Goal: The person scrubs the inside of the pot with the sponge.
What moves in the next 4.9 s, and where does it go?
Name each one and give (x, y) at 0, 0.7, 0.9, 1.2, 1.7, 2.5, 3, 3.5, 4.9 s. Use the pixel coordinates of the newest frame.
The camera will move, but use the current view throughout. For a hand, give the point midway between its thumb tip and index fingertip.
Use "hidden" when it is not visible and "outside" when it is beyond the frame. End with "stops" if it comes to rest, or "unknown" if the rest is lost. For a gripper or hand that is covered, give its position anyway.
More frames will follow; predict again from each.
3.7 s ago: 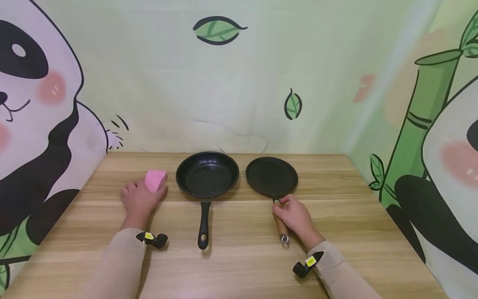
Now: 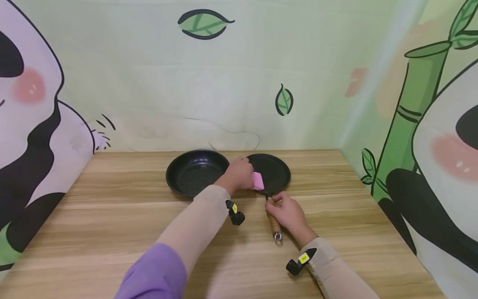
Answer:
pink sponge: (257, 181) (267, 184) (267, 184) (261, 183) (258, 183) (273, 183) (278, 179) (265, 184) (270, 182)
left hand: (248, 178) (259, 182) (259, 183) (254, 182) (249, 181) (264, 181) (269, 178) (256, 182) (261, 182)

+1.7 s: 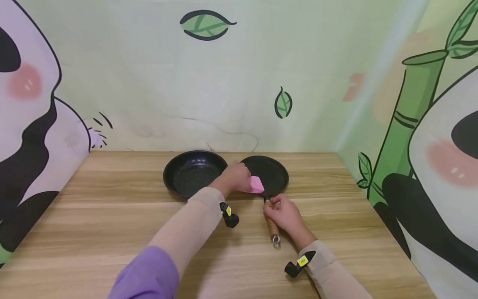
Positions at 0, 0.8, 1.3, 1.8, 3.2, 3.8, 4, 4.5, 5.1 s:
pink sponge: (255, 184) (271, 185) (275, 181) (263, 186) (268, 184) (274, 174) (271, 170) (273, 181) (270, 184)
left hand: (247, 183) (262, 183) (266, 179) (254, 184) (258, 184) (265, 172) (263, 170) (263, 180) (263, 180)

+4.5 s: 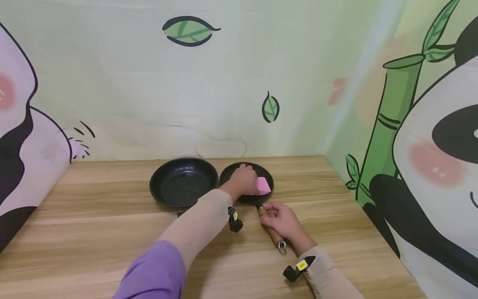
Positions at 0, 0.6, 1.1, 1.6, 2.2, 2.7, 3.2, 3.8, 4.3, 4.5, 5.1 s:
pink sponge: (263, 185) (260, 188) (261, 175) (255, 169) (264, 184) (262, 177) (261, 175) (261, 188) stops
left hand: (253, 185) (253, 184) (252, 176) (249, 171) (254, 183) (254, 179) (253, 176) (255, 183) (257, 180) stops

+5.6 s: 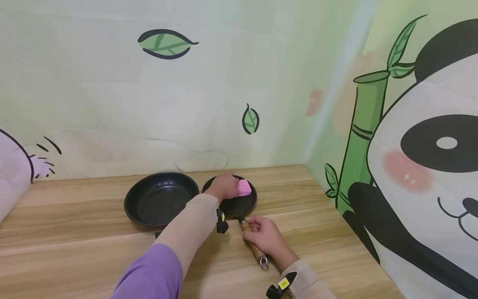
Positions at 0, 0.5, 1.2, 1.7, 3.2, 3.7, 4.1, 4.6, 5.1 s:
pink sponge: (243, 188) (235, 183) (223, 183) (222, 184) (232, 183) (221, 185) (214, 192) (217, 204) (235, 206)
left hand: (235, 186) (227, 183) (215, 182) (214, 184) (225, 182) (214, 182) (207, 185) (212, 196) (227, 200)

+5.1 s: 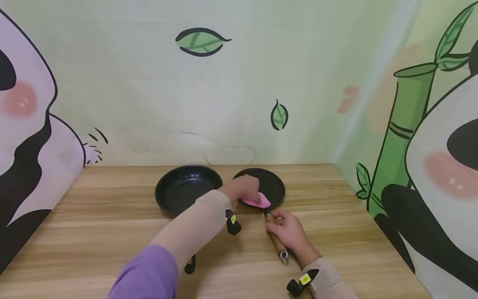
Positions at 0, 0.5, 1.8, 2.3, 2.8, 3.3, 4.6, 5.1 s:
pink sponge: (259, 200) (237, 190) (274, 194) (263, 179) (276, 191) (274, 195) (272, 196) (257, 187)
left hand: (252, 194) (233, 186) (263, 191) (254, 179) (267, 192) (263, 194) (260, 194) (247, 185)

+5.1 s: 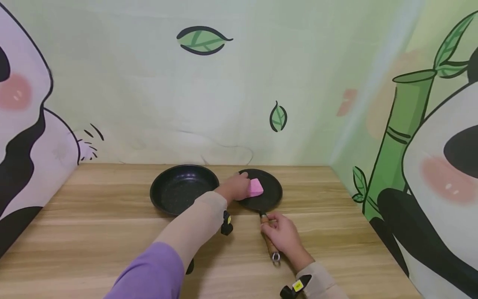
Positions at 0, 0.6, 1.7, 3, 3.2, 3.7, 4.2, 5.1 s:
pink sponge: (255, 188) (255, 192) (261, 187) (274, 196) (270, 197) (257, 198) (255, 184) (261, 191)
left hand: (245, 186) (246, 190) (251, 185) (262, 194) (259, 195) (249, 194) (246, 182) (252, 187)

